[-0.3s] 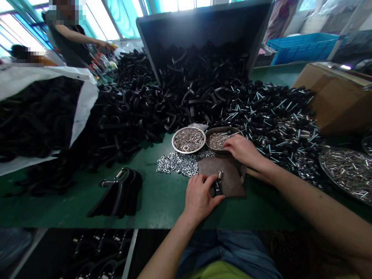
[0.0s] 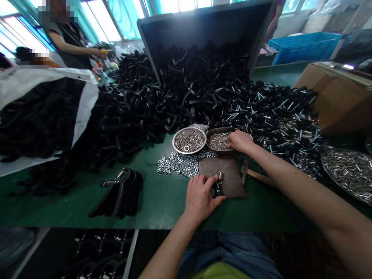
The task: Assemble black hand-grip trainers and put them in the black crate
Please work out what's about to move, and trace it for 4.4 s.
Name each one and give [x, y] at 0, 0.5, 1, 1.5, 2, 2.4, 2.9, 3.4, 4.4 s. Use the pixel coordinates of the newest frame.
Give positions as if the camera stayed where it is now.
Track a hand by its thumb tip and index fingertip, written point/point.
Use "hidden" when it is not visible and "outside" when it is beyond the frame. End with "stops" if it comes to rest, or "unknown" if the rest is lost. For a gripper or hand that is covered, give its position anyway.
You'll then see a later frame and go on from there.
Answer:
wooden-handled hammer: [263, 179] [263, 179] [263, 179] [263, 179] [307, 190] [272, 193] [294, 192] [304, 191] [304, 191]
black grip handle with spring: [218, 188] [203, 187] [208, 191] [214, 188] [214, 187] [213, 188] [214, 185] [236, 187] [229, 210]
left hand: [223, 198]/[218, 177] [195, 170]/[203, 173] [200, 173]/[207, 177] [222, 194]/[216, 176] [222, 196]/[212, 180] [221, 197]/[212, 180] [221, 195]/[210, 180] [206, 180]/[206, 169] [221, 198]/[207, 184]
right hand: [228, 146]/[229, 145] [224, 160]/[221, 159] [216, 177]/[215, 180] [221, 177]/[220, 176] [264, 178]/[265, 176] [243, 182]/[233, 173] [259, 179]/[255, 168] [227, 179]/[223, 176] [228, 182]/[223, 186]

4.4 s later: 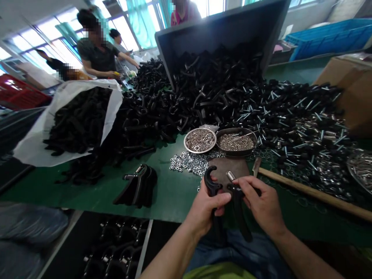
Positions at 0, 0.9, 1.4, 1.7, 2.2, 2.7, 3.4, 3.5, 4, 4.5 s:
black grip handle with spring: [239, 208] [235, 207] [232, 216] [233, 215] [234, 211] [229, 198] stops
black hooked grip handle: [213, 198] [218, 199] [216, 204] [216, 204] [221, 202] [213, 194] [213, 194] [213, 194] [213, 194] [216, 191]
left hand: [230, 194]/[217, 181] [234, 209]/[223, 171] [236, 219]/[223, 182] [233, 214]/[219, 181] [236, 212]/[225, 180] [194, 146]/[194, 145] [192, 138]/[190, 140] [195, 143]/[193, 148] [213, 178]/[211, 183] [223, 181]/[221, 183]
right hand: [238, 179]/[233, 184] [228, 191]/[226, 199] [227, 188]/[230, 194] [225, 195]/[226, 199] [226, 191]/[226, 192] [208, 144]/[208, 147] [207, 138]/[206, 138] [214, 143]/[212, 143] [227, 168]/[222, 164] [227, 171]/[222, 172]

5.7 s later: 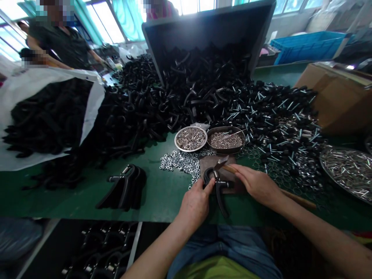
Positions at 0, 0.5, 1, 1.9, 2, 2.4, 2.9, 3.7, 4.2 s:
wooden-handled hammer: [264, 184] [296, 183] [295, 178] [295, 178] [295, 178] [295, 178] [295, 178] [292, 183] [275, 177]
black grip handle with spring: [220, 195] [204, 183] [209, 185] [209, 185] [209, 185] [209, 185] [207, 187] stops
black hooked grip handle: [206, 186] [220, 190] [225, 191] stops
left hand: [204, 192]/[214, 178] [222, 191]/[220, 182] [216, 164]/[217, 159] [226, 140]/[225, 140] [225, 142]/[223, 142] [205, 166]/[202, 168] [217, 177]/[213, 177] [223, 180]/[218, 179] [223, 180]/[217, 177]
right hand: [238, 175]/[230, 167] [255, 163]/[252, 158] [233, 143]/[234, 142] [229, 154]/[228, 154] [224, 163]/[224, 163] [221, 166]/[220, 167] [220, 167]/[219, 167] [268, 171]/[264, 166] [255, 171]/[246, 156]

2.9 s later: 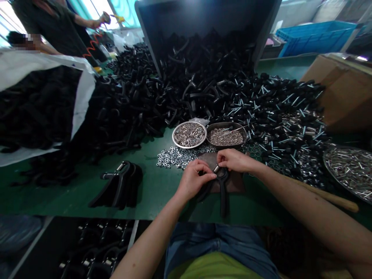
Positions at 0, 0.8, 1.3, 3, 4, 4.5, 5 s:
wooden-handled hammer: [299, 184] [300, 188] [286, 184] [281, 180] [302, 189] stops
black grip handle with spring: [206, 187] [205, 190] [206, 189] [102, 191] hidden hidden hidden
black hooked grip handle: [223, 191] [224, 191] [225, 191] [121, 187] hidden hidden hidden
black grip handle: hidden hidden hidden hidden [170, 115] [162, 155] [184, 187]
left hand: [216, 176]/[212, 176] [222, 179]/[217, 178] [222, 179]/[216, 176] [109, 174]/[106, 172] [174, 117]/[171, 114] [169, 160]/[163, 154] [187, 184]/[186, 184]
right hand: [220, 165]/[218, 165] [270, 171]/[266, 165] [258, 171]/[248, 155] [272, 184]/[268, 170] [281, 160]/[275, 154] unknown

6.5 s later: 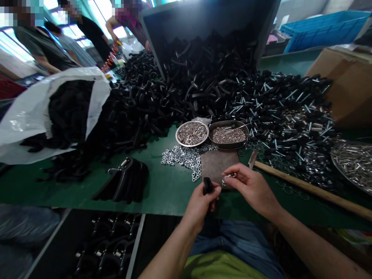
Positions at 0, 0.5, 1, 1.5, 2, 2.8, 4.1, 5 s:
black grip handle: [208, 191] [218, 193] [216, 201] [225, 201] [215, 196] [214, 190] [213, 178] [212, 178]
metal coil spring: [228, 178] [228, 180] [225, 178] [230, 175] [221, 174] [208, 167] [218, 166] [219, 166]
left hand: [221, 189]/[219, 188] [233, 193]/[229, 190] [223, 187]/[227, 194] [224, 179]/[234, 193] [218, 179]/[225, 189] [212, 173]/[214, 178] [218, 188]/[212, 171] [218, 186]/[212, 171]
right hand: [224, 179]/[224, 176] [224, 182]/[221, 181] [258, 175]/[257, 178] [229, 183]/[226, 184] [264, 156]/[269, 154] [225, 181]/[220, 180] [193, 133]/[193, 135] [215, 169]/[210, 168]

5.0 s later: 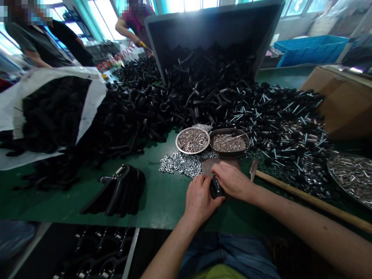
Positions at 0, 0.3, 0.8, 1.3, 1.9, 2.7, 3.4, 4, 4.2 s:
black grip handle: [214, 188] [216, 189] [216, 189] [215, 189] [215, 191] [214, 191] [215, 192] [208, 192] [209, 192]
metal coil spring: [221, 176] [222, 176] [221, 176] [221, 176] [220, 179] hidden hidden [210, 169] [211, 169]
black-knobbed adjustment screw: [219, 192] [220, 193] [220, 193] [220, 193] [219, 195] [218, 195] [218, 195] [202, 178] [203, 178]
left hand: [221, 197]/[214, 181] [221, 198]/[217, 177] [221, 198]/[216, 178] [221, 197]/[214, 179] [220, 201]/[213, 183] [220, 201]/[213, 184] [220, 201]/[218, 177] [199, 173]/[209, 174] [201, 175]/[209, 174]
right hand: [218, 179]/[213, 178] [225, 159]/[223, 161] [236, 143]/[236, 144] [236, 139]/[234, 139] [204, 158]/[205, 157] [214, 178]/[213, 180] [222, 177]/[216, 179] [219, 178]/[217, 179] [218, 177]/[217, 179]

